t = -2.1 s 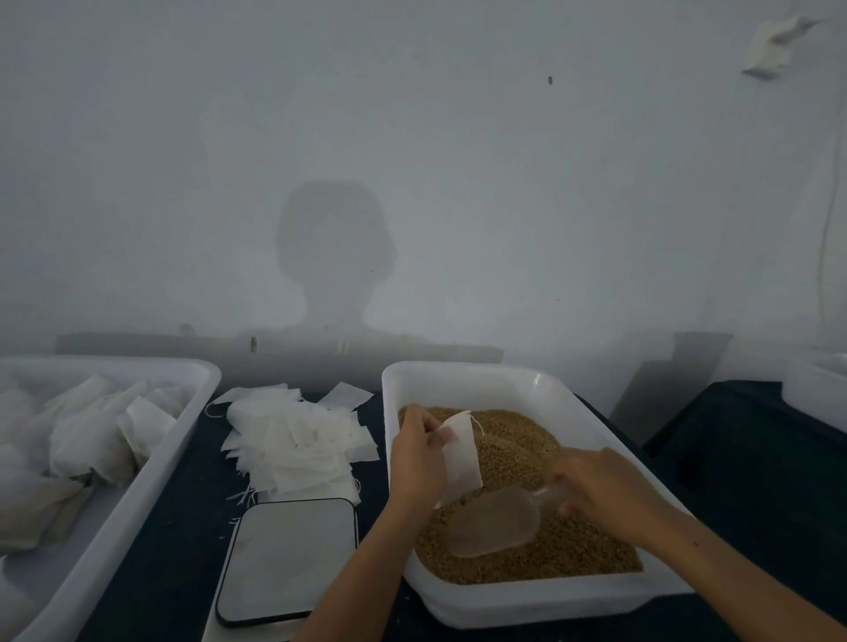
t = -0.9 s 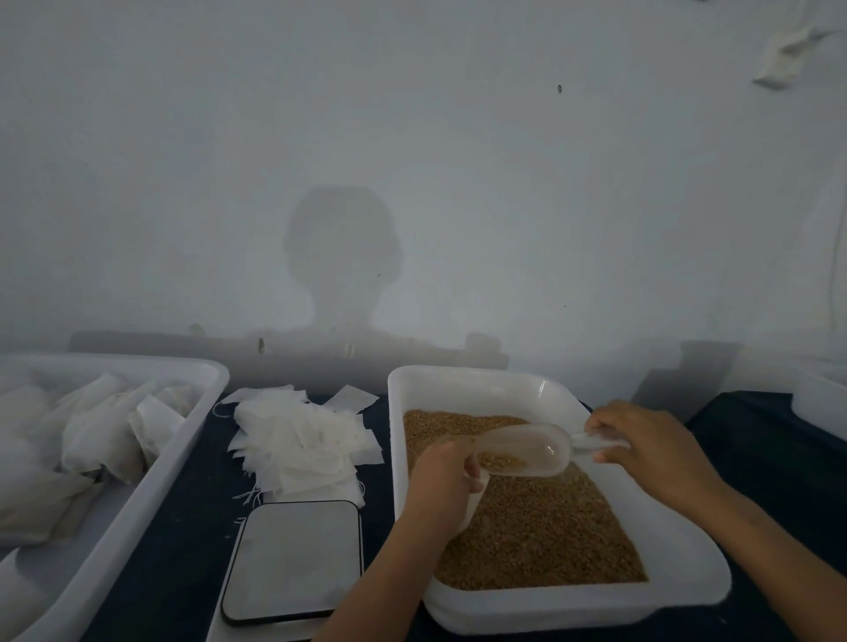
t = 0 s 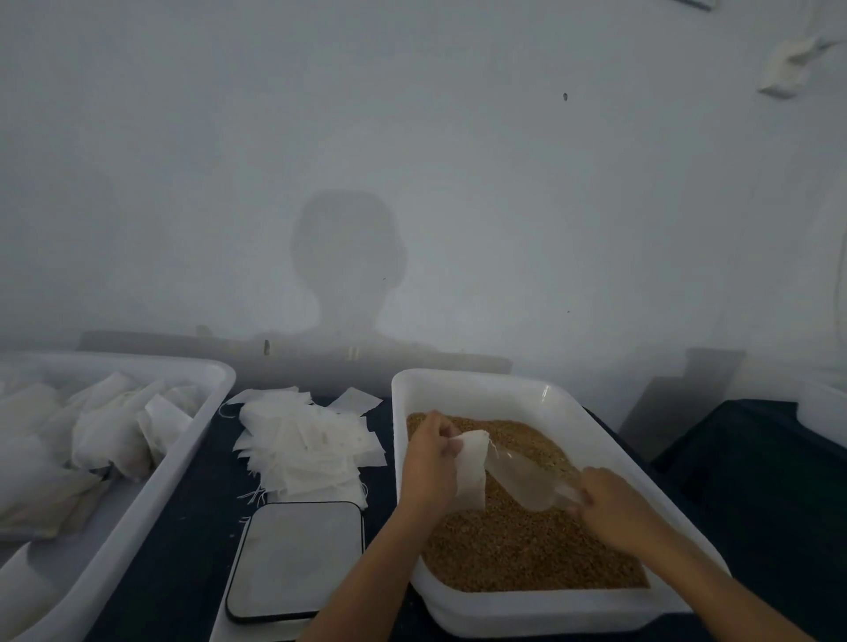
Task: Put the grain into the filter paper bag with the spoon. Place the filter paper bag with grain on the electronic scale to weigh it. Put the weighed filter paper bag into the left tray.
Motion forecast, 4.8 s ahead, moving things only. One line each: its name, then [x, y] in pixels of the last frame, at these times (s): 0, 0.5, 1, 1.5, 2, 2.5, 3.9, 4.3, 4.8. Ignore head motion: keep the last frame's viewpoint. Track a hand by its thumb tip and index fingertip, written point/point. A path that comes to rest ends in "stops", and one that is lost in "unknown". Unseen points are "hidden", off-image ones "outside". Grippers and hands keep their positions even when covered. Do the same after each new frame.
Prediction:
clear plastic scoop: [545, 487] [495, 501] stops
white filter paper bag: [468, 471] [477, 454] [366, 425] [300, 518] [308, 530] [308, 530] [189, 434] outside outside
left hand: [453, 435]/[457, 441] [464, 422]/[465, 427] [364, 430]/[352, 437] [290, 506]/[264, 532] [257, 507]/[242, 491] [228, 507]/[222, 493] [189, 417]/[170, 431] outside outside
right hand: [561, 496]/[573, 505] [477, 464]/[480, 447] [374, 419]/[368, 427] [307, 500]/[311, 508] [350, 498]/[344, 485] [365, 502]/[353, 484] [204, 403]/[201, 386] [57, 472]/[26, 467] outside

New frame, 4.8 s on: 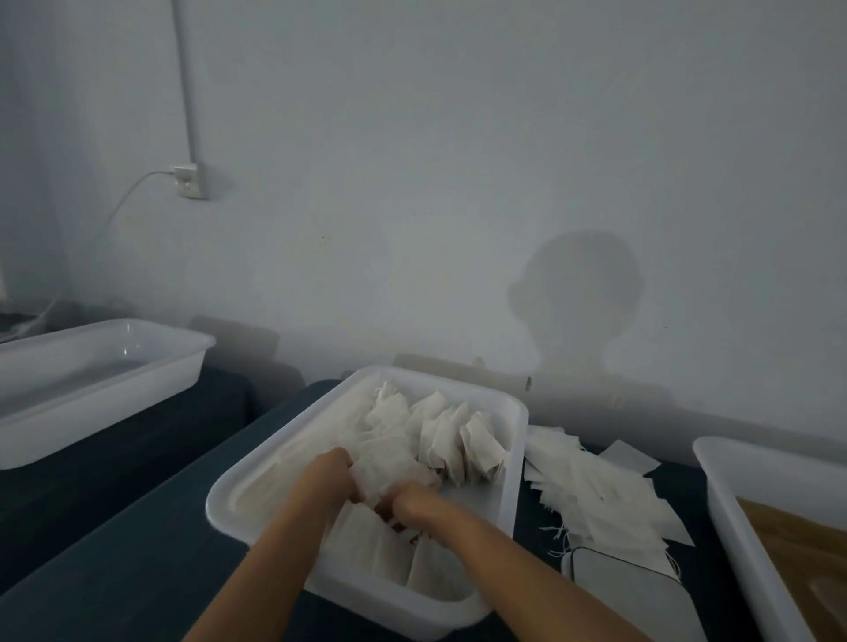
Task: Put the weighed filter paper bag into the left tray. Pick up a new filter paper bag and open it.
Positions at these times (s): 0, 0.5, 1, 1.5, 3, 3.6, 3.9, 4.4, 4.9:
clear plastic scoop: [834, 602] [834, 602] [834, 602] [834, 602] [834, 602] [834, 602] [834, 602] outside outside
white filter paper bag: [371, 487] [362, 486] [352, 485] [352, 485] hidden hidden hidden hidden hidden
white filter paper bag: hidden hidden hidden [610, 488] outside outside outside outside outside
left hand: [356, 500]/[348, 477] [386, 437]/[384, 423] [482, 437]/[479, 429] [475, 445]/[476, 448] outside outside outside outside outside
right hand: [383, 509]/[379, 513] [445, 461]/[420, 453] [607, 486]/[608, 493] [627, 485]/[624, 499] outside outside outside outside outside

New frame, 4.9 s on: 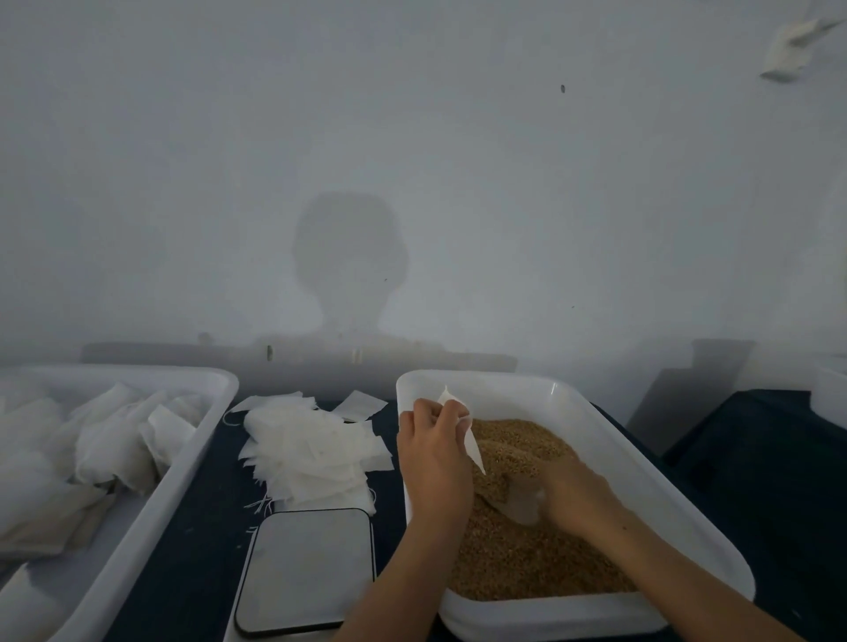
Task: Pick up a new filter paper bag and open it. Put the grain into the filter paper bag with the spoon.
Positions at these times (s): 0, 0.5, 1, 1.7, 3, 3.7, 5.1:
clear plastic scoop: [532, 500] [566, 468] [580, 457] [572, 443] [541, 513] hidden [507, 522]
white filter paper bag: [463, 432] [479, 455] [494, 488] [494, 498] [512, 476] [418, 422] [316, 520]
left hand: [459, 419]/[463, 419] [462, 460]/[477, 453] [492, 471]/[495, 470] [500, 482]/[499, 477] [496, 440]/[498, 442] [397, 406]/[395, 419] [303, 508]/[282, 523]
right hand: [546, 488]/[546, 504] [581, 479]/[590, 478] [604, 470]/[605, 457] [599, 437]/[588, 428] [532, 514]/[527, 479] [425, 402]/[416, 398] [319, 509]/[325, 513]

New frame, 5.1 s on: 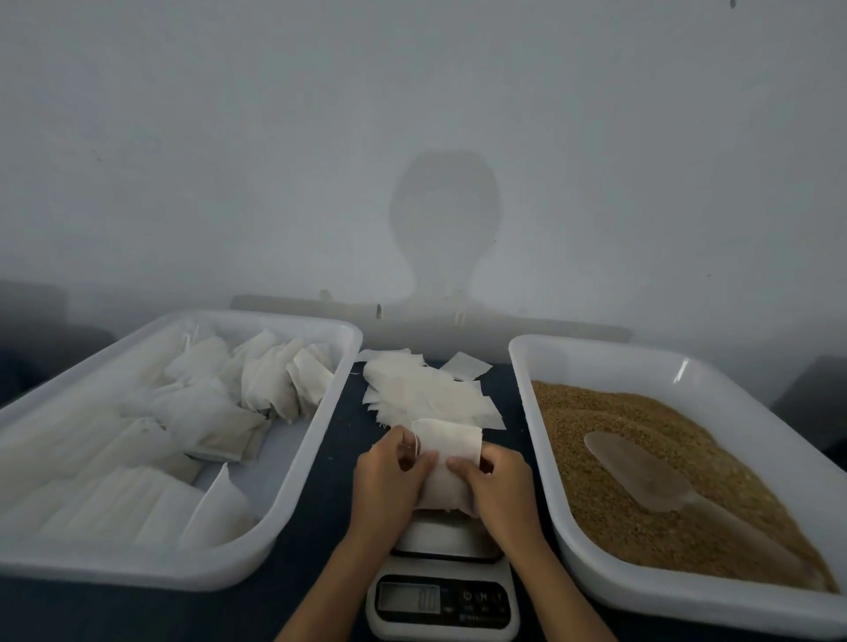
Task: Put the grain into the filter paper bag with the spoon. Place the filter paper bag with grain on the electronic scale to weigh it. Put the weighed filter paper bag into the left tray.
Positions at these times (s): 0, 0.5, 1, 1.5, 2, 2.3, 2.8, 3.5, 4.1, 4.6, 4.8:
white filter paper bag: [445, 465] [442, 471] [445, 477] [445, 477] [444, 472] [440, 455] [268, 388] [191, 453] [165, 440] stops
white filter paper bag: hidden hidden hidden hidden hidden hidden hidden hidden hidden [430, 389] [457, 367]
left hand: [433, 452]/[418, 462] [420, 450]/[404, 438] [362, 442]/[358, 439] [362, 448]/[361, 441] [444, 447]/[412, 419] [433, 433]/[416, 419] [253, 366]/[235, 373] [147, 443]/[152, 431] [231, 369]/[236, 360] [248, 390]/[248, 390] [251, 373]/[256, 380]
right hand: [448, 456]/[452, 460] [464, 456]/[467, 454] [494, 448]/[482, 439] [491, 455]/[479, 442] [464, 442]/[465, 447] [456, 421]/[458, 435] [282, 342]/[286, 353] [209, 468]/[206, 455] [410, 357]/[396, 361] [445, 399]/[445, 394] [463, 377]/[460, 391]

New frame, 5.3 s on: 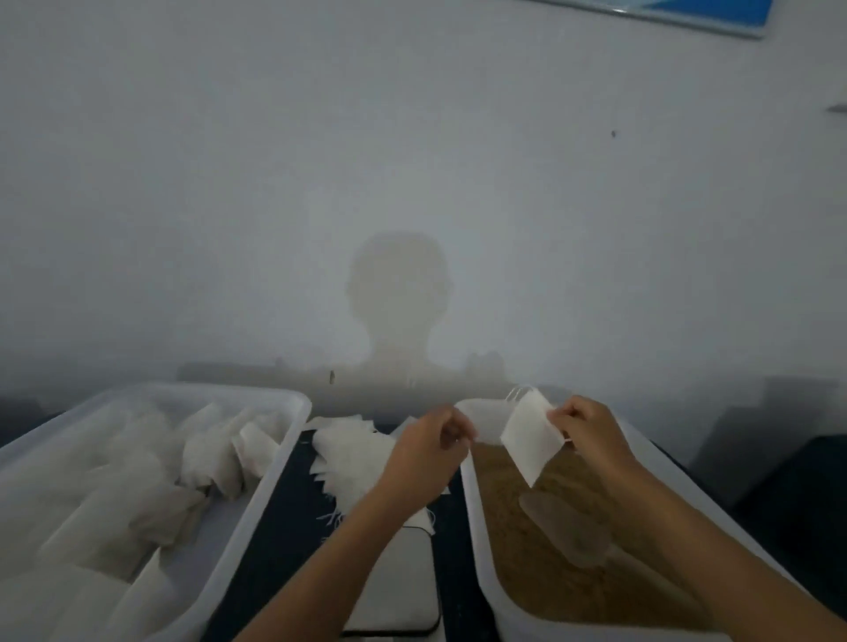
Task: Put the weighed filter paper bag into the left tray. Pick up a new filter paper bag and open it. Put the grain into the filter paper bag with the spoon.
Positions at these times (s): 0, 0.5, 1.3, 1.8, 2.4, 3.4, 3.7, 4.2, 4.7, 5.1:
clear plastic scoop: [598, 548] [598, 548] [598, 548] [598, 548] [604, 526] [623, 476] [658, 501] [659, 503] [663, 503] [665, 512]
white filter paper bag: [532, 436] [572, 507] [560, 518] [552, 527] [541, 592] [543, 493] [560, 518] [565, 530] stops
left hand: [465, 437]/[473, 438] [570, 468]/[566, 486] [547, 485]/[551, 479] [561, 480]/[552, 478] [537, 513]/[534, 535] [542, 492]/[549, 483] [560, 519]/[567, 511] [574, 523]/[568, 510] stops
right hand: [549, 416]/[558, 430] [563, 477]/[566, 498] [573, 492]/[579, 510] [604, 499]/[599, 509] [623, 517]/[630, 528] [647, 488]/[653, 487] [692, 508]/[688, 500] [688, 507]/[682, 496] [689, 500]/[683, 489] [692, 515]/[691, 508]

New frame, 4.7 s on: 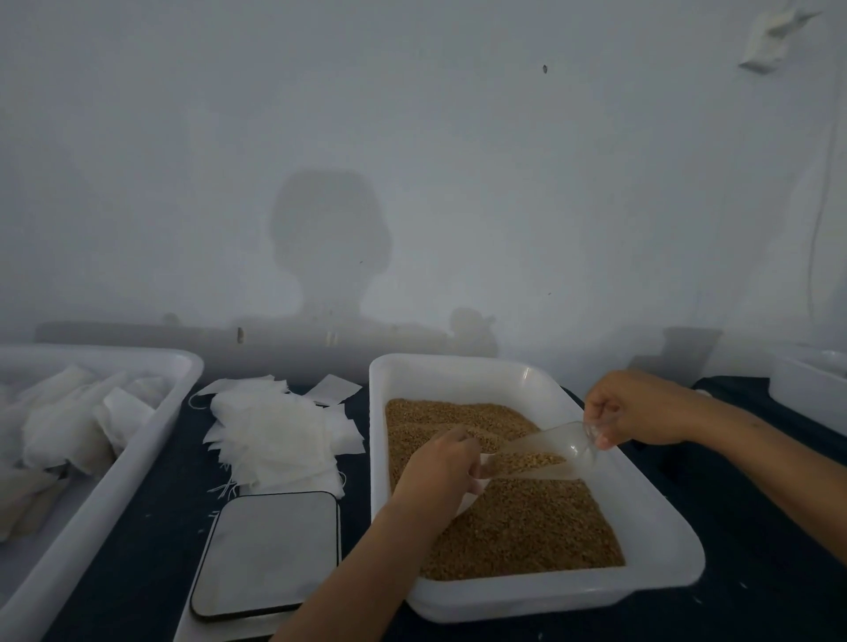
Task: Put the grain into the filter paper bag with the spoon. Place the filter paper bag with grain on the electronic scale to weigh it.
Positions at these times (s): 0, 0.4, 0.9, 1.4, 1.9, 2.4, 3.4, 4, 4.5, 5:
clear plastic scoop: [566, 447] [567, 457] [568, 444] [552, 475] [524, 503] [472, 505] stops
white filter paper bag: [474, 484] [475, 482] [464, 480] [458, 455] [456, 454] [414, 398] [284, 515] stops
left hand: [482, 475]/[474, 463] [479, 471]/[474, 461] [458, 446]/[456, 448] [439, 416]/[436, 424] [443, 417]/[439, 423] [401, 376]/[373, 351] [269, 501]/[242, 513] [187, 489]/[190, 485] [185, 498]/[190, 489] [288, 502]/[260, 452]
right hand: [590, 444]/[586, 433] [592, 457]/[591, 451] [588, 454]/[586, 452] [566, 484]/[581, 495] [503, 465]/[494, 452] [417, 395]/[411, 388] [288, 506]/[308, 523] [332, 493]/[326, 467] [332, 496]/[328, 472] [301, 497]/[298, 476]

